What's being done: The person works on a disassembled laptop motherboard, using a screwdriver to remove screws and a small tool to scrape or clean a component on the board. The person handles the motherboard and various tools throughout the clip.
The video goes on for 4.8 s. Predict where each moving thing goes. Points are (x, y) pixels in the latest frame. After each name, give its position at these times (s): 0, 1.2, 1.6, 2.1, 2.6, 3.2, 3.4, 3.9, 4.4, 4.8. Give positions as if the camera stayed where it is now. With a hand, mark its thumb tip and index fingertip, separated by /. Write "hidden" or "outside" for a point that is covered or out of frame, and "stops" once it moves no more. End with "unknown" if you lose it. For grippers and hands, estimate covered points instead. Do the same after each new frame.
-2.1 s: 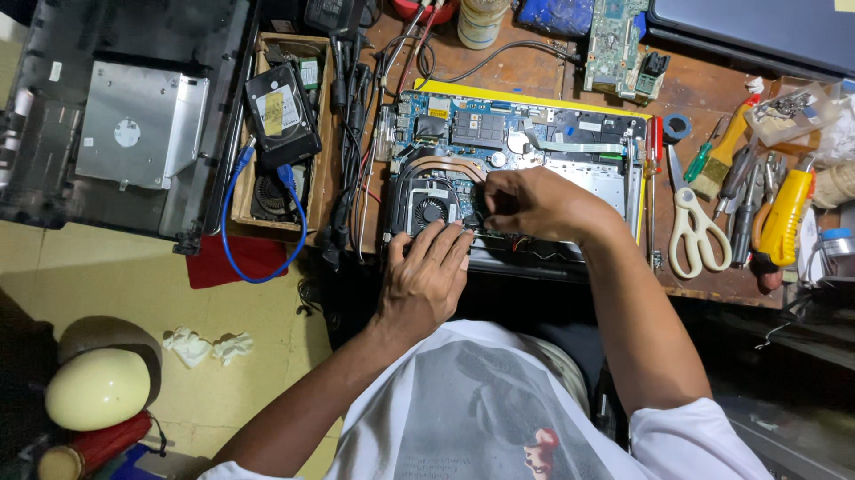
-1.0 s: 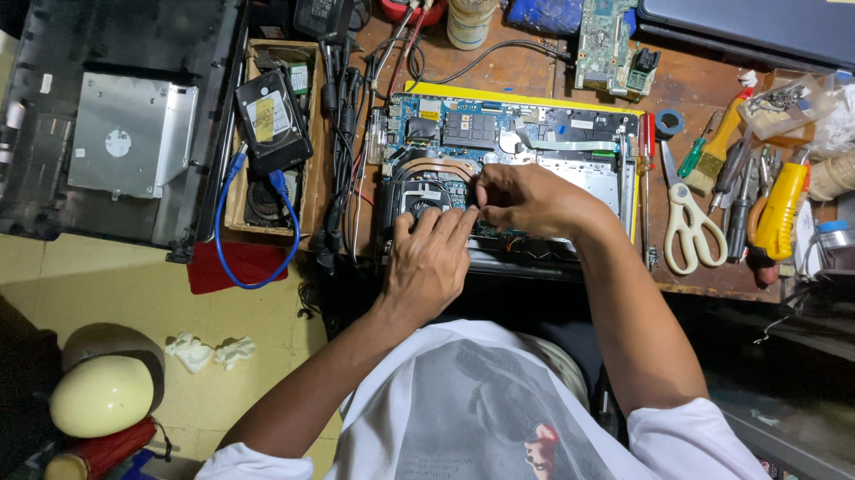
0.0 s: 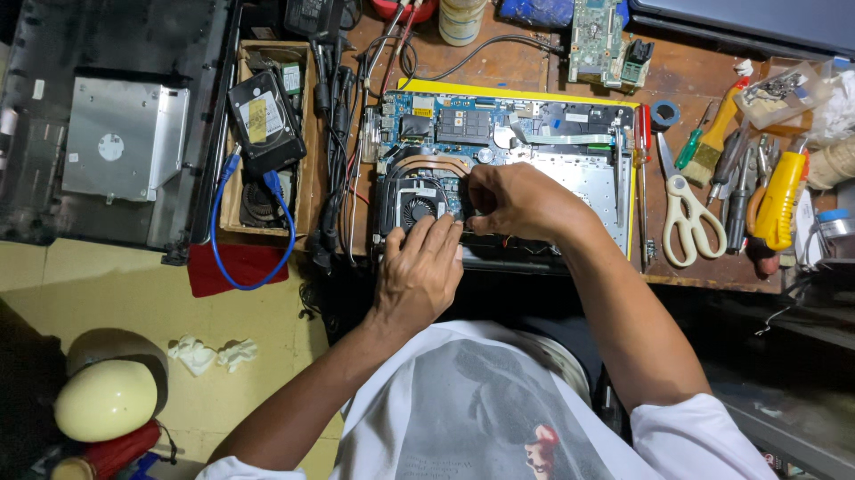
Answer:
left hand: (456, 248)/(461, 221) (435, 228)/(414, 185) (424, 183)/(407, 146) (442, 215)/(457, 195) (472, 244)/(485, 234) (425, 199)/(404, 162) (425, 200)/(401, 160) (441, 175)/(409, 145) (447, 178)/(424, 145) (480, 180)/(464, 146)
right hand: (476, 224)/(471, 202) (454, 244)/(455, 205) (581, 189)/(567, 171) (607, 185)/(584, 182) (611, 182)/(585, 183) (603, 184)/(579, 186) (602, 183)/(578, 185) (600, 182)/(577, 185) (596, 182)/(574, 185) (670, 183)/(650, 180)

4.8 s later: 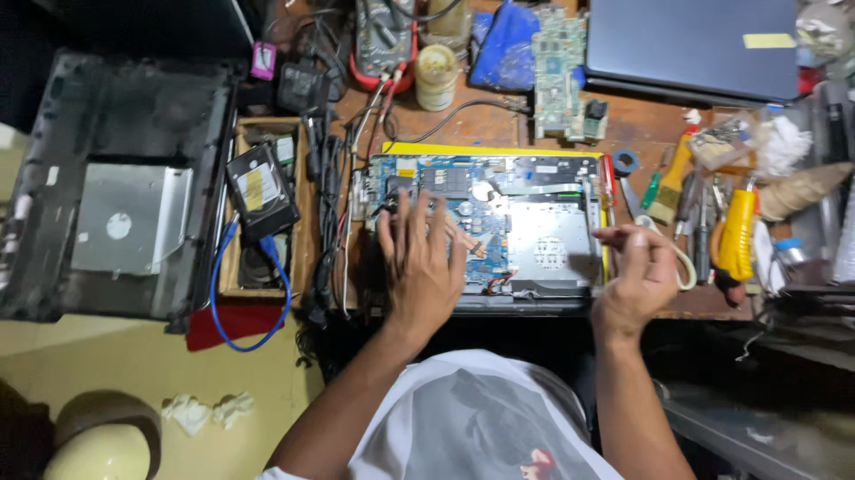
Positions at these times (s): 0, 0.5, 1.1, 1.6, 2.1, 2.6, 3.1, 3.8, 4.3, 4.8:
red-handled screwdriver: (611, 208) (608, 218) (700, 177) (593, 207) (590, 210) (592, 217) (593, 222) (590, 219) (589, 224) (595, 226)
left hand: (460, 235)/(444, 204) (514, 262)/(514, 242) (495, 231)/(509, 213) (502, 215)/(497, 193) (497, 216)/(490, 194) (496, 219)/(494, 196) (497, 223)/(500, 200) (495, 224)/(503, 221) (486, 219)/(491, 215) (481, 215)/(483, 216)
right hand: (633, 229)/(616, 226) (610, 249)/(621, 253) (629, 193)/(632, 185) (549, 208)/(556, 202) (544, 212)/(551, 206) (545, 216)/(555, 211) (550, 219)/(559, 213) (555, 220)/(560, 214) (556, 221)/(559, 216) (566, 222)/(569, 216)

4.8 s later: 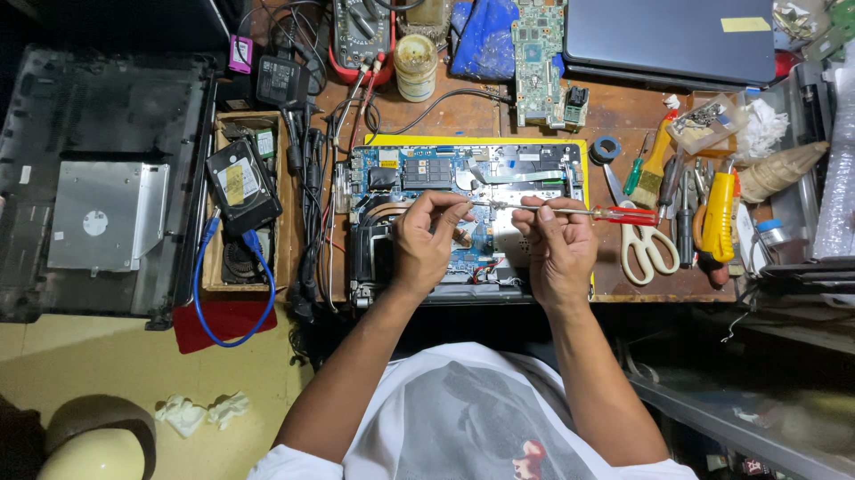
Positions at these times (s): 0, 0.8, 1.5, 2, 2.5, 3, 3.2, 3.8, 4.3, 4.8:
red-handled screwdriver: (576, 211) (581, 204) (564, 111) (523, 102) (505, 97) (510, 85) (507, 83) (508, 83) (508, 86) (594, 142)
left hand: (462, 203)/(464, 204) (463, 204)/(463, 187) (484, 192)/(464, 150) (485, 191)/(464, 148) (496, 145)/(491, 130) (478, 148)/(512, 139) (492, 126)/(510, 115) (486, 126)/(509, 116) (492, 126)/(508, 121) (487, 175)/(494, 157)
right hand: (547, 208)/(550, 202) (549, 198)/(553, 195) (525, 126)/(526, 125) (505, 134)/(505, 132) (490, 126)/(518, 145) (509, 73)/(513, 37) (494, 67)/(524, 64) (484, 68)/(524, 72) (497, 77)/(520, 77) (588, 132)/(584, 127)

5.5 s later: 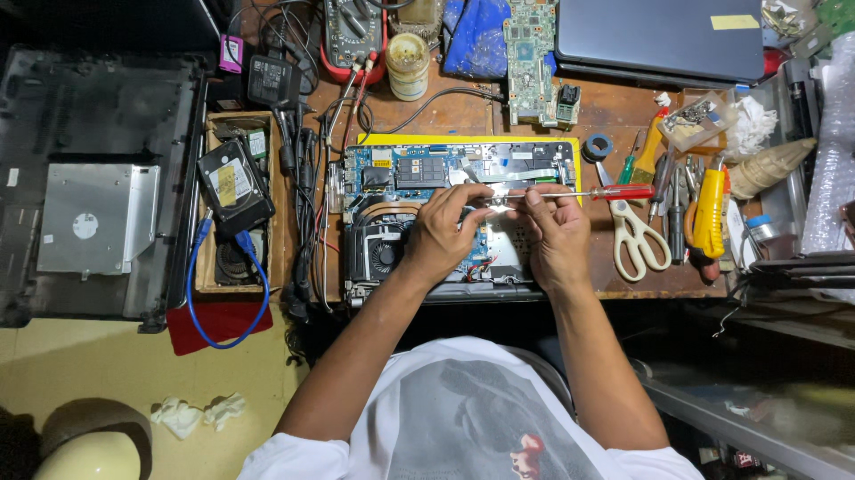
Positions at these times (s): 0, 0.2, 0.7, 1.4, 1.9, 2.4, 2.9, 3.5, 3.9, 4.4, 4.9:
red-handled screwdriver: (574, 195) (576, 195) (574, 209) (582, 224) (580, 224) (583, 228) (615, 173) (534, 147) (514, 150) (516, 139) (509, 143)
left hand: (488, 212)/(489, 194) (491, 210)/(493, 195) (479, 202)/(484, 202) (464, 180)/(466, 186) (463, 183)/(465, 187) (465, 184)/(466, 185) (445, 183)/(455, 167) (447, 189)/(456, 176) (490, 185)/(488, 168) (493, 186)/(505, 167) (498, 164)/(504, 175)
right hand: (532, 193)/(534, 190) (531, 194)/(533, 190) (514, 200)/(515, 196) (529, 206)/(533, 205) (527, 206)/(531, 206) (526, 206)/(530, 207) (547, 165)/(543, 165) (502, 174)/(506, 173) (494, 175)/(509, 186) (519, 139)/(526, 105) (495, 151)/(493, 110)

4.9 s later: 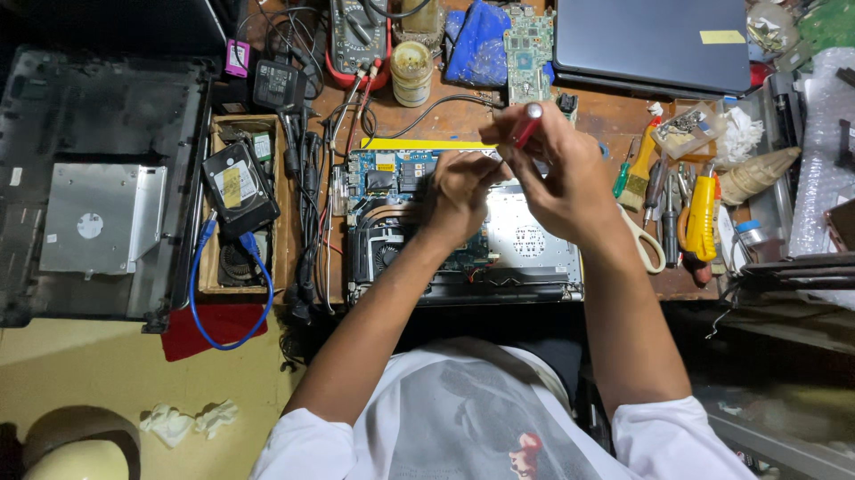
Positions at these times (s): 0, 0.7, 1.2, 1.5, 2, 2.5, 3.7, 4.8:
red-handled screwdriver: (513, 147) (554, 145) (586, 203) (586, 194) (587, 203) stops
left hand: (500, 168)/(507, 178) (505, 172)/(517, 171) (469, 170)/(471, 163) (457, 163)/(465, 156) (469, 168)/(465, 164) (473, 158)/(468, 166) (478, 163)/(470, 171) (480, 154)/(485, 148)
right hand: (502, 154)/(500, 115) (559, 196)/(557, 175) (593, 232)/(596, 226) (582, 200)/(587, 190) (503, 175)/(507, 167) (508, 170)/(508, 167) (486, 181)/(494, 164) (518, 154)/(514, 158)

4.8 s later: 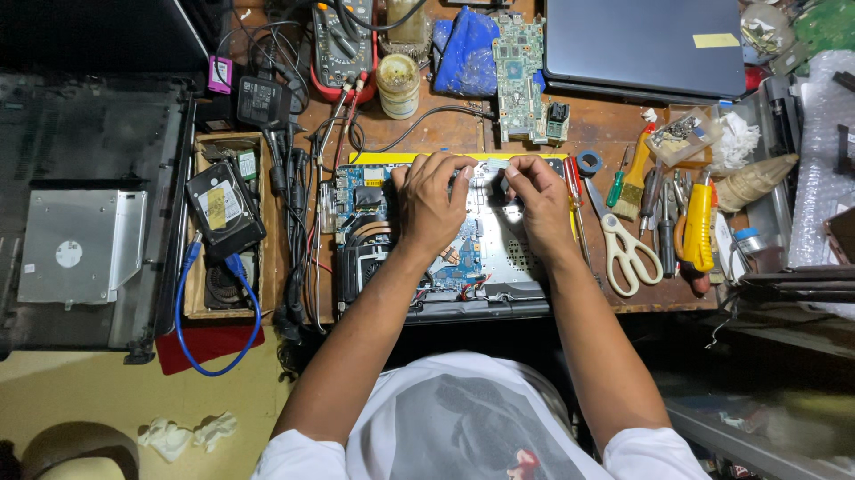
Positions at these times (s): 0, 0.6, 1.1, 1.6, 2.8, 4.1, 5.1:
left hand: (468, 170)/(474, 164) (478, 170)/(488, 163) (474, 167)/(474, 166) (450, 170)/(453, 162) (456, 187)/(460, 181) (471, 177)/(462, 182) (477, 190)/(477, 192)
right hand: (508, 168)/(504, 172) (505, 172)/(500, 172) (496, 177)/(493, 177) (488, 181)/(488, 174) (480, 192)/(473, 185) (476, 192)/(473, 183) (484, 185)/(479, 183)

